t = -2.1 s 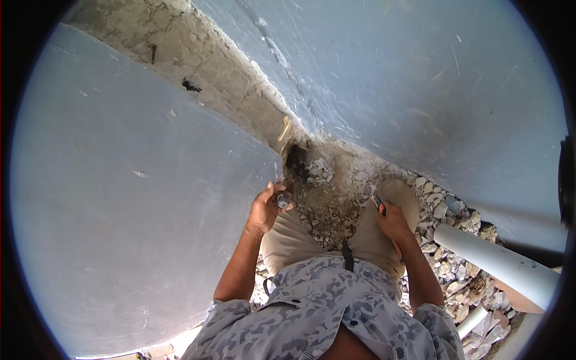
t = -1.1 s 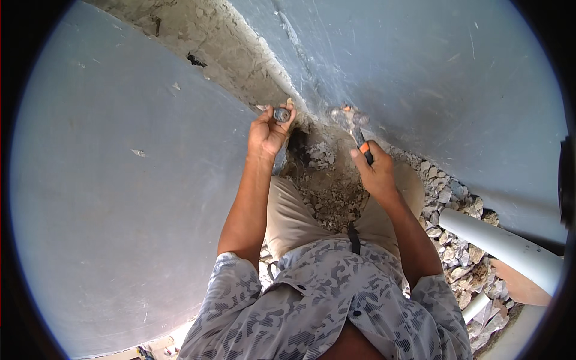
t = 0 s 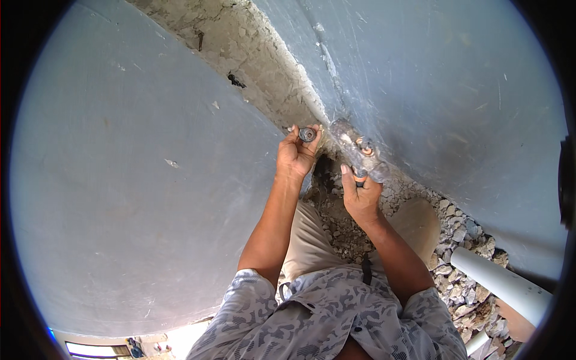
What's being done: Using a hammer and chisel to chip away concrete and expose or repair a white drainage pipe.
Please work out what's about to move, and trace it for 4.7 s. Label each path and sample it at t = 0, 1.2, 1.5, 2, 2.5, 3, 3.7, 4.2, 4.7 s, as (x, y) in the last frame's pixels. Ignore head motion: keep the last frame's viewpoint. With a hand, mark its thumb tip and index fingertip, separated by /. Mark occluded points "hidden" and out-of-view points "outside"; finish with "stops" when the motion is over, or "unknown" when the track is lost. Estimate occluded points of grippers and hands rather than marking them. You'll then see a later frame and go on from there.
metal chisel with dark handle: (303, 133) (306, 134) (307, 119) (312, 105) (321, 117) (320, 124) (291, 64) (297, 52) (287, 57)
hammer with orange and black handle: (360, 175) (374, 180) (374, 177) (344, 140) (362, 164) (358, 155) (375, 138) (364, 112) (341, 103)
left hand: (292, 125)/(299, 126) (311, 134)/(315, 134) (301, 110)/(311, 111) (300, 98)/(310, 98) (312, 108)/(321, 108) (316, 124)/(322, 126) (285, 56)/(297, 58) (287, 43)/(298, 45) (281, 45)/(292, 48)
right hand: (337, 168)/(344, 166) (361, 179)/(367, 183) (361, 178)/(369, 182) (336, 146)/(346, 149) (349, 165)/(361, 170) (344, 159)/(357, 165) (358, 134)/(367, 151) (345, 100)/(348, 121) (326, 105)/(332, 112)

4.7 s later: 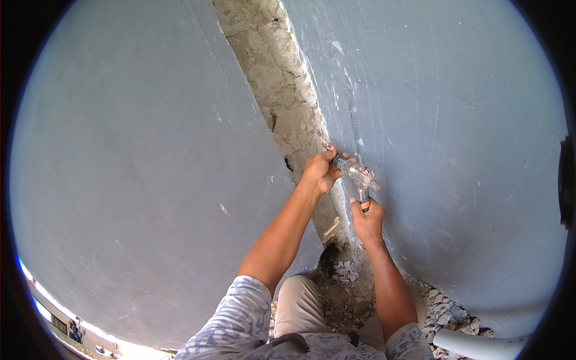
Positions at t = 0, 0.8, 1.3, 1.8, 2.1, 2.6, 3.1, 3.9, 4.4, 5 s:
metal chisel with dark handle: (334, 156) (335, 154) (332, 146) (342, 143) (343, 158) (329, 146) (332, 145) (318, 164) (320, 162) (340, 156)
hammer with orange and black handle: (364, 201) (380, 214) (367, 206) (371, 205) (382, 209) (361, 190) (364, 195) (377, 209) (371, 212) (372, 217)
left hand: (332, 145)/(339, 150) (331, 142)/(336, 147) (321, 132)/(331, 137) (337, 134)/(343, 139) (340, 145)/(345, 150) (323, 135)/(331, 139) (324, 134)/(333, 138) (316, 156)/(322, 160) (319, 153)/(324, 156) (334, 143)/(340, 147)
right hand: (353, 200)/(356, 207) (368, 208)/(368, 219) (351, 194)/(357, 196) (358, 197)/(360, 198) (369, 203)/(370, 211) (355, 187)/(358, 190) (355, 191)/(358, 193) (367, 205)/(370, 206) (359, 208)/(360, 205) (355, 196)/(358, 192)

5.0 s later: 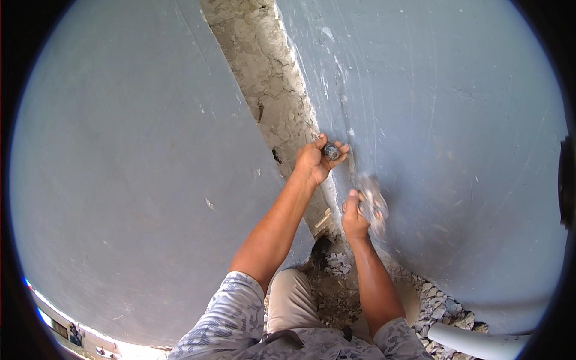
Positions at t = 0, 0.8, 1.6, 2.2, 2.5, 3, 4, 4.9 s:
metal chisel with dark handle: (328, 147) (324, 152) (283, 151) (296, 151) (269, 170) (162, 218) hidden (181, 217)
hammer with orange and black handle: (362, 210) (380, 212) (315, 198) (324, 193) (329, 141) (316, 123) (314, 123) (312, 154)
left hand: (321, 134)/(328, 138) (317, 143)/(326, 150) (274, 142)/(288, 141) (292, 150)/(300, 151) (274, 182)/(276, 183) (172, 220)/(180, 221) unknown
right hand: (344, 189)/(346, 185) (367, 208)/(367, 218) (306, 200)/(315, 199) (310, 196)/(327, 196) (319, 145)/(326, 147) (305, 122)/(313, 116) (301, 125)/(310, 129) (308, 140)/(316, 139)

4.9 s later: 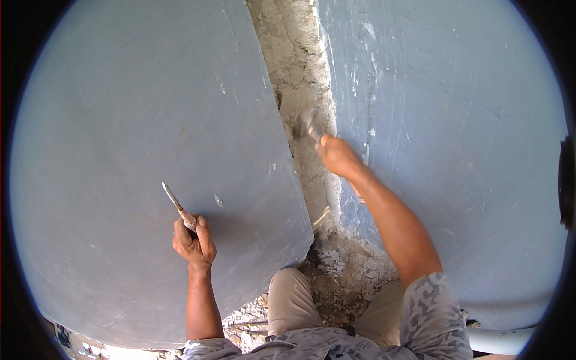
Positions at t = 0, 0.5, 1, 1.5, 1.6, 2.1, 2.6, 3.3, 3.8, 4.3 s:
hammer with orange and black handle: (328, 150) (333, 168) (330, 143) (317, 142) (321, 151) (332, 159) (337, 158) (353, 152) (347, 155) (347, 167)
right hand: (327, 136)/(334, 135) (321, 164)/(328, 165) (329, 133)/(337, 137) (313, 135)/(322, 135) (312, 145)/(320, 146) (323, 152)/(331, 152) (327, 150)/(333, 154) (338, 146)/(345, 143) (330, 156)/(337, 158) (330, 169)/(334, 166)

